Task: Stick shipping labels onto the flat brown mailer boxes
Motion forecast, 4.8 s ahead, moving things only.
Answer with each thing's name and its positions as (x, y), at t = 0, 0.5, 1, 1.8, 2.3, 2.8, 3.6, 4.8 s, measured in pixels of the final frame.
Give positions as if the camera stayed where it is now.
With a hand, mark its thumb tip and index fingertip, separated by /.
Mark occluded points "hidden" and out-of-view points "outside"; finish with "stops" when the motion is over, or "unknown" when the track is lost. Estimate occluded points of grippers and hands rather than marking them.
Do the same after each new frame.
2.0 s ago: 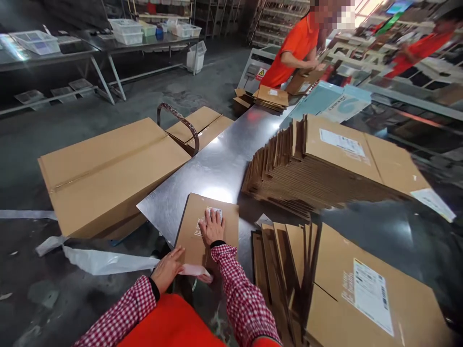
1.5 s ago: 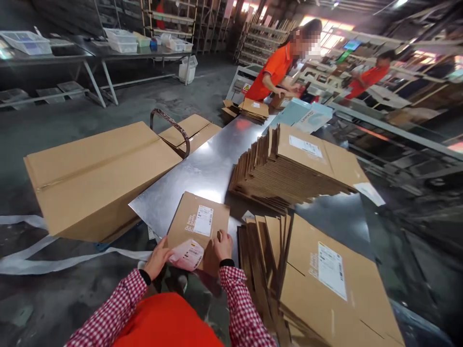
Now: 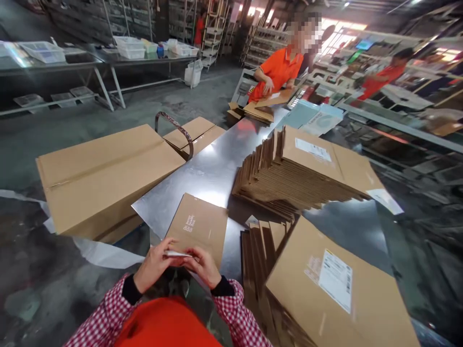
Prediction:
flat brown mailer box: (198, 229) (198, 229) (198, 229) (196, 235) (299, 261) (398, 346) (398, 346) hidden
strip of shipping labels: (176, 254) (176, 250) (176, 267) (159, 263) (172, 261) outside (200, 280) (191, 262)
white shipping label: hidden (199, 231) (201, 222) (200, 221) (306, 244) (387, 316) (387, 316) hidden
left hand: (175, 255)/(176, 242) (171, 248)/(172, 252) (172, 256)/(176, 252) (163, 247)/(166, 253) (179, 247)/(179, 257) outside (207, 282)/(202, 275) (186, 259)/(187, 254)
right hand: (185, 255)/(183, 254) (214, 223)/(211, 226) (204, 220)/(212, 211) (218, 240)/(227, 228) (355, 287)/(362, 264) (243, 346)/(229, 308) (208, 289)/(205, 274) unknown

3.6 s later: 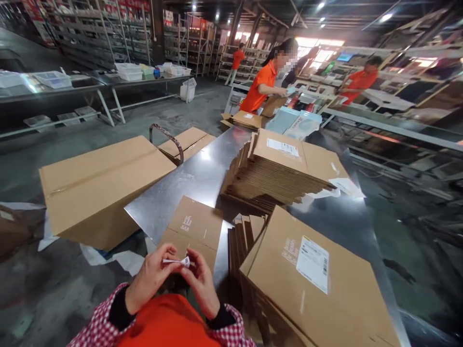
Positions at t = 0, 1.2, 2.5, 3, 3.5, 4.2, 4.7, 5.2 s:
flat brown mailer box: (192, 233) (192, 233) hidden hidden hidden (332, 305) stops
strip of shipping labels: (176, 261) (179, 258) hidden hidden (129, 295) (203, 314) outside outside

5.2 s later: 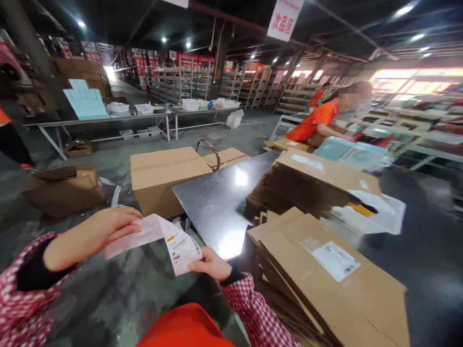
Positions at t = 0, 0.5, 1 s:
strip of shipping labels: (161, 237) (162, 284) (178, 275)
left hand: (143, 227)/(146, 234) (155, 284)/(154, 275) (177, 269)/(179, 252)
right hand: (189, 270)/(180, 263) (161, 298)/(153, 289) (176, 291)/(179, 276)

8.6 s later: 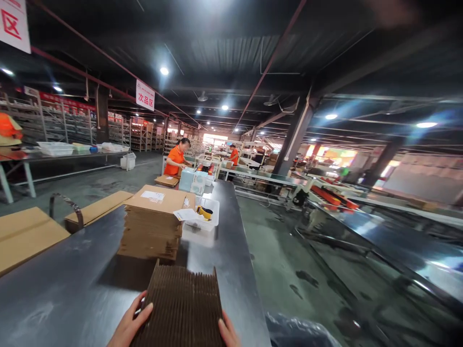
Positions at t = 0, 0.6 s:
stack of flat brown mailer boxes: (182, 308) outside
left hand: (150, 300)/(151, 293) (156, 322)/(148, 296)
right hand: (221, 314)/(211, 305) (234, 317)/(224, 315)

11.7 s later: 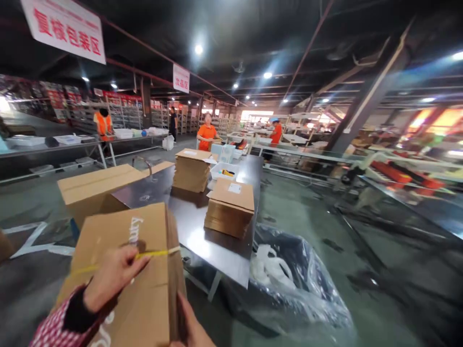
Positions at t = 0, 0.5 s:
bundle of flat boxes with yellow strap: (127, 275) (173, 185)
left hand: (147, 258)/(127, 273) (184, 181)/(175, 181)

